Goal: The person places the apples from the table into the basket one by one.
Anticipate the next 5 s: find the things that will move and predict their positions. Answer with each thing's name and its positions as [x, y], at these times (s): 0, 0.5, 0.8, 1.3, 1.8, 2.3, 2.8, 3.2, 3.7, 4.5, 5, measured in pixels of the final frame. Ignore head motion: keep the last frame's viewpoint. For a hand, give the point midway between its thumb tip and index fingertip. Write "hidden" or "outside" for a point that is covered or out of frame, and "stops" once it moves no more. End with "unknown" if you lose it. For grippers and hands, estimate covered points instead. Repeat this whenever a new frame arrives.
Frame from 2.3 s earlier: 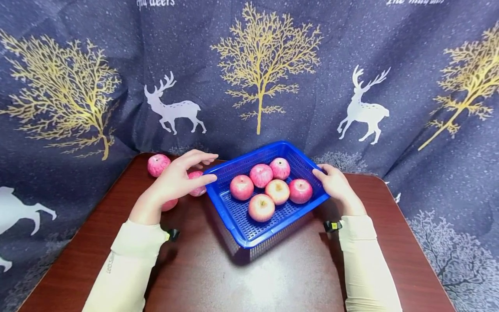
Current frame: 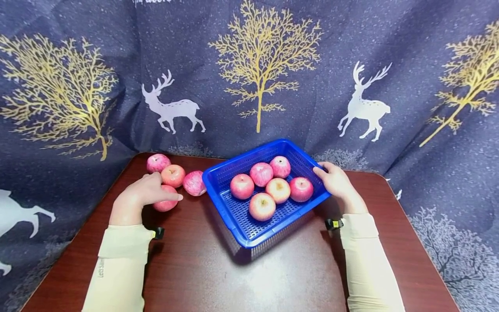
red apple: [165, 198] [165, 198] [166, 198] [165, 197] [164, 197] [161, 195] [159, 184] [167, 176] [184, 165] [216, 162] [237, 158]
left hand: [170, 191] [173, 195] [173, 196] [175, 197] [173, 200] [168, 200] [167, 186] [175, 174] [189, 163] [221, 159] [243, 157]

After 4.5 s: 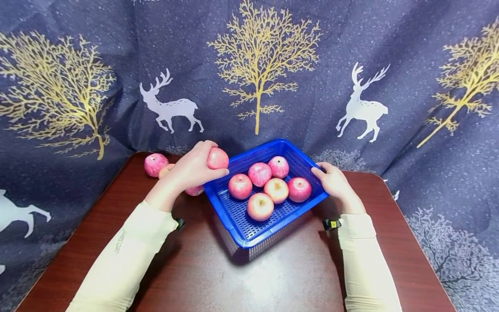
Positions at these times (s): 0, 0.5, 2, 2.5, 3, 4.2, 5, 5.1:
red apple: [217, 160] [238, 156] [279, 163] [288, 162] [291, 167] [290, 171] stops
left hand: [220, 159] [242, 156] [285, 163] [293, 163] [296, 166] [297, 168] [293, 164] [291, 161]

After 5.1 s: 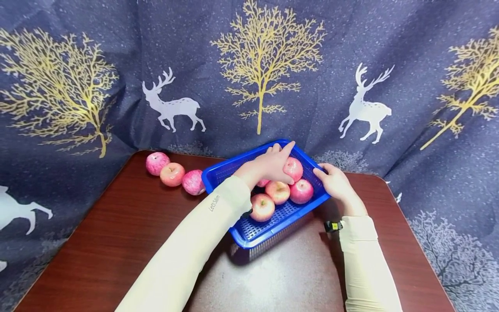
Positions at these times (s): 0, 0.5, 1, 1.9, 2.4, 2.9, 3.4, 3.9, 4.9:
left hand: [294, 161] [282, 148] [270, 142] [230, 142] [208, 144] [187, 144] [169, 145] [160, 148] [163, 158]

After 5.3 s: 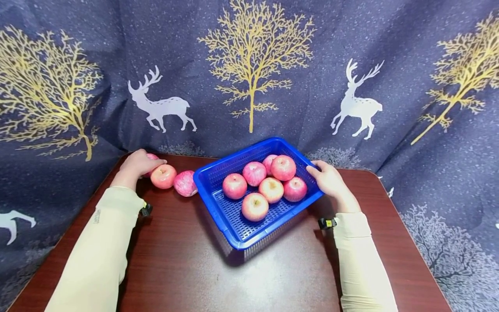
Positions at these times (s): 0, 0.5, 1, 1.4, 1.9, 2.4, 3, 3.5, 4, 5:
mottled pink apple: [149, 164] [147, 163] [149, 153] [158, 143] [177, 133] [196, 134] [215, 140] [228, 148] [239, 157] [253, 175]
left hand: [154, 163] [149, 159] [149, 147] [159, 136] [178, 127] [199, 126] [219, 132] [232, 140] [244, 150] [259, 173]

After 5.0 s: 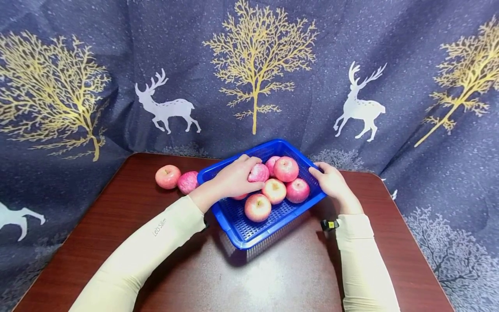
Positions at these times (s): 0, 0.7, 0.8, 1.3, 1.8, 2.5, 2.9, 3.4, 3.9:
left hand: [262, 174] [266, 180] [266, 181] [266, 180] [265, 176] [260, 173] [254, 163] [233, 148] [212, 139]

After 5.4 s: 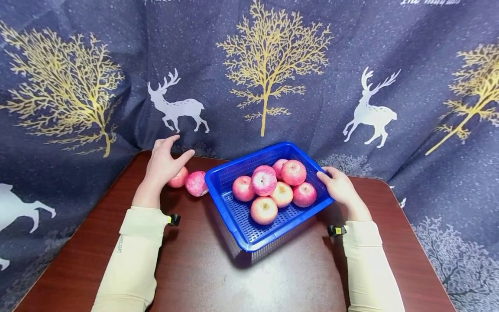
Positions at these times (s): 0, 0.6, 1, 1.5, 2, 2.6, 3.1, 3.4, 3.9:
orange-red apple: [178, 178] [178, 178] [178, 178] [178, 178] [178, 178] [177, 175] [177, 175] [175, 174] [173, 164]
left hand: [183, 143] [181, 152] [183, 155] [183, 157] [183, 161] [182, 164] [180, 168] [178, 168] [175, 159]

